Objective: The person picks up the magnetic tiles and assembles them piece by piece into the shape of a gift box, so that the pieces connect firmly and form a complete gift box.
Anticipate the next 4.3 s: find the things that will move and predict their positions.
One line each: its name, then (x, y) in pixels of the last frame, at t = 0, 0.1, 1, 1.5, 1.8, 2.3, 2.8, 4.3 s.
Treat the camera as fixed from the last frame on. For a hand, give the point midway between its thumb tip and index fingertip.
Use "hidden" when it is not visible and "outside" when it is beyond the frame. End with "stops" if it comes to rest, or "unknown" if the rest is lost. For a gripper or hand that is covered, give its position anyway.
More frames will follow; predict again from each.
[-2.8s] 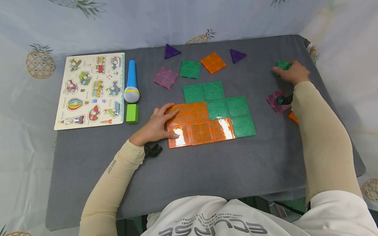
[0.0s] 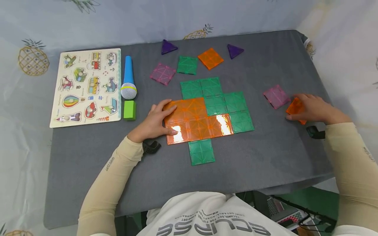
orange square magnetic tile: (298, 110) (297, 109) (267, 117) (232, 144) (227, 146) stops
left hand: (176, 119) (176, 119) (176, 119) (176, 118) (176, 118) (176, 118) (174, 113) (185, 107)
right hand: (290, 106) (296, 108) (267, 121) (230, 149) (225, 151) (223, 153) (220, 152) (190, 85)

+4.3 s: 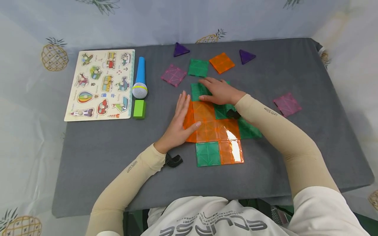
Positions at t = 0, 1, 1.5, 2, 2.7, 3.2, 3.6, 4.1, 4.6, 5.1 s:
green square magnetic tile: (208, 154) (208, 154) (208, 154) (208, 154) (208, 154) (208, 154) (208, 154) (210, 154) (212, 141) (212, 142)
orange square magnetic tile: (231, 152) (231, 152) (231, 152) (231, 152) (231, 152) (231, 152) (232, 148) (233, 143) (235, 141) (238, 139)
green and orange magnetic tile assembly: (214, 115) (215, 117) (217, 116) (217, 116) (219, 115) (219, 115) (221, 115) stops
left hand: (193, 109) (203, 103) (194, 97) (192, 96) (192, 96) (193, 96) (193, 96) (193, 96) (194, 96) (188, 89)
right hand: (199, 88) (206, 100) (236, 104) (249, 100) (264, 95) (262, 123) (224, 174) (223, 164) (226, 138) (263, 104)

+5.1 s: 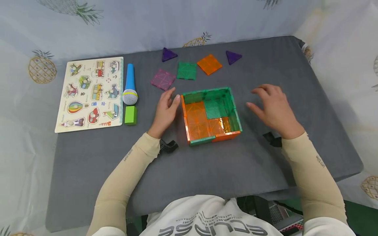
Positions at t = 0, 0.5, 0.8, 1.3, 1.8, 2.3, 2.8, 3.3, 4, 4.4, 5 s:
pink square magnetic tile: (163, 80) (166, 79) (166, 82) (198, 93) (200, 100) (197, 103) stops
pink square magnetic tile: (273, 99) (272, 99) (270, 97) (246, 95) (233, 97) (220, 97) (219, 100) (220, 99) stops
green square magnetic tile: (187, 71) (187, 71) (187, 71) (187, 71) (187, 71) (187, 71) (187, 71) (187, 71) (188, 72) (188, 75) (187, 80)
left hand: (176, 92) (164, 79) (166, 81) (197, 95) (201, 102) (196, 103) (196, 106) (197, 102) (187, 71) (188, 73) (187, 78)
right hand: (249, 102) (270, 101) (270, 98) (244, 96) (229, 99) (216, 100) (215, 103) (217, 92) (207, 65) (212, 70) (219, 69)

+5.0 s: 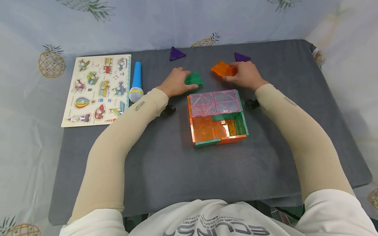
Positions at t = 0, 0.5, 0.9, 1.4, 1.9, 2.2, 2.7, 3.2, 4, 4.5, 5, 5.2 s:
green square magnetic tile: (194, 80) (204, 104) (204, 123) (208, 127) (208, 127) (209, 127) (209, 127) (210, 136) hidden hidden hidden hidden
orange square magnetic tile: (224, 69) (233, 109) (232, 121) (233, 124) stops
left hand: (195, 78) (204, 105) (205, 128) (209, 132) (211, 132) (212, 133) (211, 133) (211, 135) (209, 144) stops
right hand: (227, 71) (241, 110) (239, 124) (240, 126) (241, 128) stops

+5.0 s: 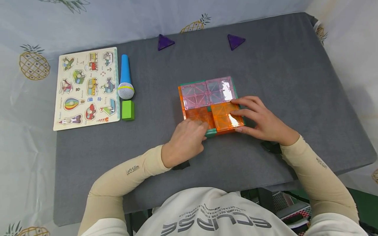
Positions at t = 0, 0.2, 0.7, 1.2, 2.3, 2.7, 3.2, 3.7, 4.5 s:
green square magnetic tile: (209, 132) (209, 132) (204, 146) (204, 148) (204, 143) (205, 156) (210, 168) (209, 145) (208, 144)
green square magnetic tile: hidden hidden (204, 144) (205, 147) (206, 141) (207, 153) (214, 173) (210, 165) (210, 165)
left hand: (202, 138) (201, 138) (214, 166) (212, 153) (216, 151) (219, 163) (221, 178) (216, 148) (210, 142)
right hand: (235, 122) (235, 122) (240, 121) (259, 122) (255, 122) stops

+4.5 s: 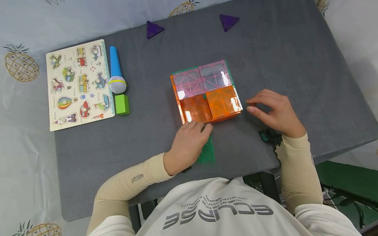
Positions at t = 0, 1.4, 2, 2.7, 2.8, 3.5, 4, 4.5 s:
green square magnetic tile: (204, 134) (202, 122) stops
green square magnetic tile: (204, 153) (204, 153) (205, 135) (201, 136) (202, 138) (198, 107) stops
left hand: (205, 132) (202, 120) (206, 143) (211, 141) (209, 144) (194, 102) (201, 94) (198, 106)

